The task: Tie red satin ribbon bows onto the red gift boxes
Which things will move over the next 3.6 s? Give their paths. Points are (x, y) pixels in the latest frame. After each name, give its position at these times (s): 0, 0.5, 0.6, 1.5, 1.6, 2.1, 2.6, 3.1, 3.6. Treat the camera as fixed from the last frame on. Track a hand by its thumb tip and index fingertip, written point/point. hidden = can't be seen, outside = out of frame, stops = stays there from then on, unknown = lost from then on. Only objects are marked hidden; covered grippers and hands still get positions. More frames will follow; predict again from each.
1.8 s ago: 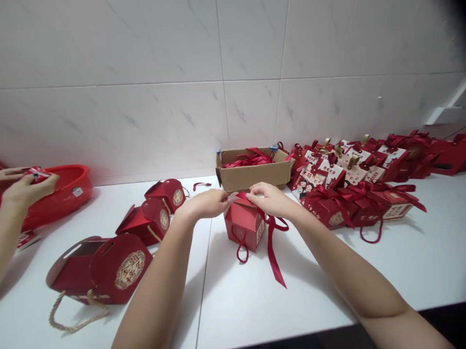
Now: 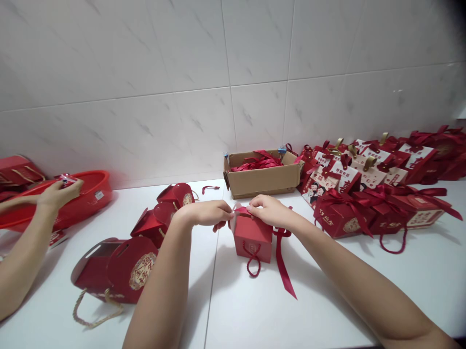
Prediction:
small red square gift box with red cord handle: (253, 237) (253, 237) (253, 237) (254, 236) (254, 236) (254, 236) (266, 239) (266, 238) (262, 255)
red satin ribbon: (280, 233) (280, 234) (279, 234) (254, 215) (255, 216) (257, 214) (266, 217) (260, 216) (254, 228)
left hand: (237, 217)/(222, 227) (237, 205)/(228, 217) (235, 212)/(231, 218) (173, 162)/(172, 161) (172, 160)/(171, 157) (190, 165)/(184, 154) (217, 158)/(213, 145) (220, 155)/(216, 158) (228, 158)/(228, 147)
right hand: (246, 207)/(254, 218) (244, 207)/(251, 220) (243, 205)/(247, 219) (282, 217)/(273, 208) (286, 210)/(279, 203) (292, 179)/(280, 184) (277, 177)/(265, 170) (284, 162)/(289, 159) (290, 163)/(297, 163)

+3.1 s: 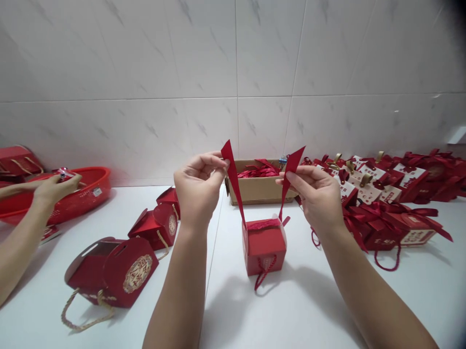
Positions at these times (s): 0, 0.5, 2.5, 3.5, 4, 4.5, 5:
small red square gift box with red cord handle: (265, 247) (259, 262) stops
red satin ribbon: (263, 225) (257, 236) (261, 238) (259, 194) (258, 236) stops
left hand: (229, 164)/(225, 167) (238, 168)/(238, 158) unknown
right hand: (288, 175)/(292, 172) (293, 176)/(300, 177) (272, 209)/(266, 216) (276, 187)/(268, 190) (311, 231)/(317, 243) (316, 249)/(322, 260) (323, 252)/(329, 262)

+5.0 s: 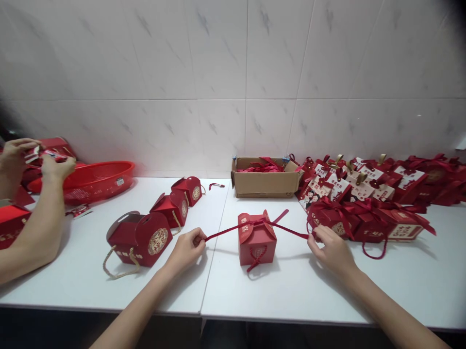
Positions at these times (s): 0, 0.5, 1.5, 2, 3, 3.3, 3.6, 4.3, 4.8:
red satin ribbon: (257, 222) (257, 228) (261, 227) (257, 222) (258, 221) (259, 222) (258, 225) (260, 224) (260, 211)
left hand: (201, 242)/(203, 244) (192, 243)/(192, 246) (257, 221)/(256, 209) (252, 221)/(244, 227) (249, 220)/(249, 221) (248, 215)/(244, 214) (248, 224)/(246, 228) (246, 225)/(244, 228) (250, 222)/(243, 221)
right hand: (312, 235)/(317, 243) (322, 241)/(328, 248) (269, 221)/(266, 211) (264, 224)/(265, 221) (268, 221)/(270, 223) (270, 222)/(282, 226) (271, 227)/(282, 228) (284, 227)/(291, 222) (268, 209)/(257, 209)

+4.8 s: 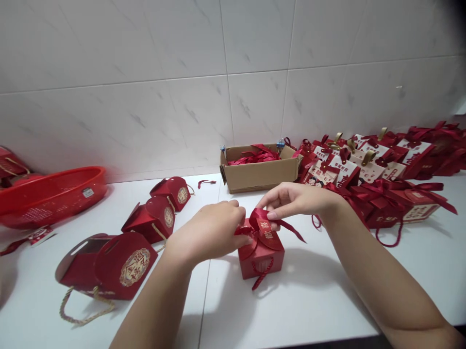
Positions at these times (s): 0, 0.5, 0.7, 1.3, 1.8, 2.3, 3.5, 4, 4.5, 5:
red satin ribbon: (259, 218) (256, 213) (256, 212) (261, 213) (257, 224) (263, 226) (264, 218) (260, 221) (261, 223) (264, 227)
left hand: (247, 233)/(238, 231) (238, 217)/(235, 232) (241, 215)/(237, 228) (251, 211)/(246, 222) (240, 238)/(234, 232) (233, 234)/(231, 236) (258, 215)/(250, 217) (253, 224)/(255, 217) (254, 222)/(255, 223) (254, 219)/(253, 224)
right hand: (270, 219)/(254, 218) (271, 214)/(273, 218) (272, 213)/(274, 218) (259, 224)/(255, 222) (262, 222)/(257, 227) (262, 221)/(259, 224) (258, 226)/(267, 219) (260, 224)/(263, 218) (260, 225)/(257, 224) (262, 220)/(259, 231)

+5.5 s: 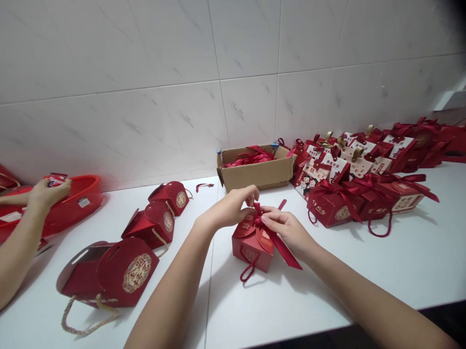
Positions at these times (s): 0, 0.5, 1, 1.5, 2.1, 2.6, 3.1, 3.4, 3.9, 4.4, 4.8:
small red square gift box with red cord handle: (254, 242) (253, 246) (262, 250) stops
red satin ribbon: (259, 220) (259, 221) (259, 224) (263, 224) (257, 234) (262, 231) stops
left hand: (252, 209)/(256, 207) (256, 226)/(252, 222) (249, 227)/(251, 226) (252, 225)/(255, 228) (254, 232)/(255, 231) (260, 232)/(256, 231) (262, 229)/(257, 231) (257, 224)/(250, 227) (256, 231)/(252, 231) (254, 237)/(258, 237) (258, 234)/(257, 235)
right hand: (261, 216)/(259, 227) (259, 220)/(258, 232) (269, 227)/(266, 217) (275, 222)/(264, 210) (274, 230)/(255, 235) (278, 234)/(259, 246) (278, 233)/(259, 242) (275, 234)/(259, 242) (278, 235)/(257, 243) stops

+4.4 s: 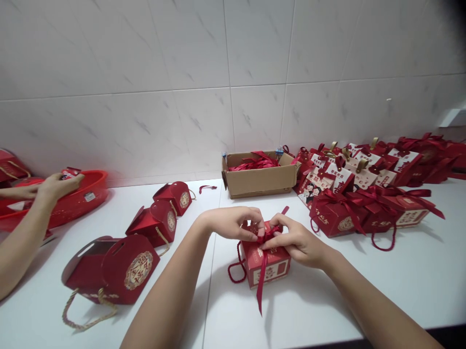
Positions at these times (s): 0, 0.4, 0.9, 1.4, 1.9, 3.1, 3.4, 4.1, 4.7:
small red square gift box with red cord handle: (265, 257) (266, 257) (265, 257) (265, 256) (264, 255) (271, 262) (271, 262) (269, 260) (271, 265)
left hand: (258, 242)/(262, 241) (262, 238)/(262, 240) (258, 246)/(257, 240) (260, 235)/(258, 232) (253, 226)/(248, 228) (272, 233)/(260, 238) (273, 234)/(263, 238) (269, 235)/(259, 236) (256, 226)/(255, 235)
right hand: (282, 240)/(261, 249) (282, 240)/(261, 249) (280, 241)/(260, 248) (282, 241)/(260, 248) (281, 242)/(260, 251) (276, 228)/(277, 220) (280, 221)/(282, 211) (283, 218)/(292, 206) (267, 238)/(264, 230)

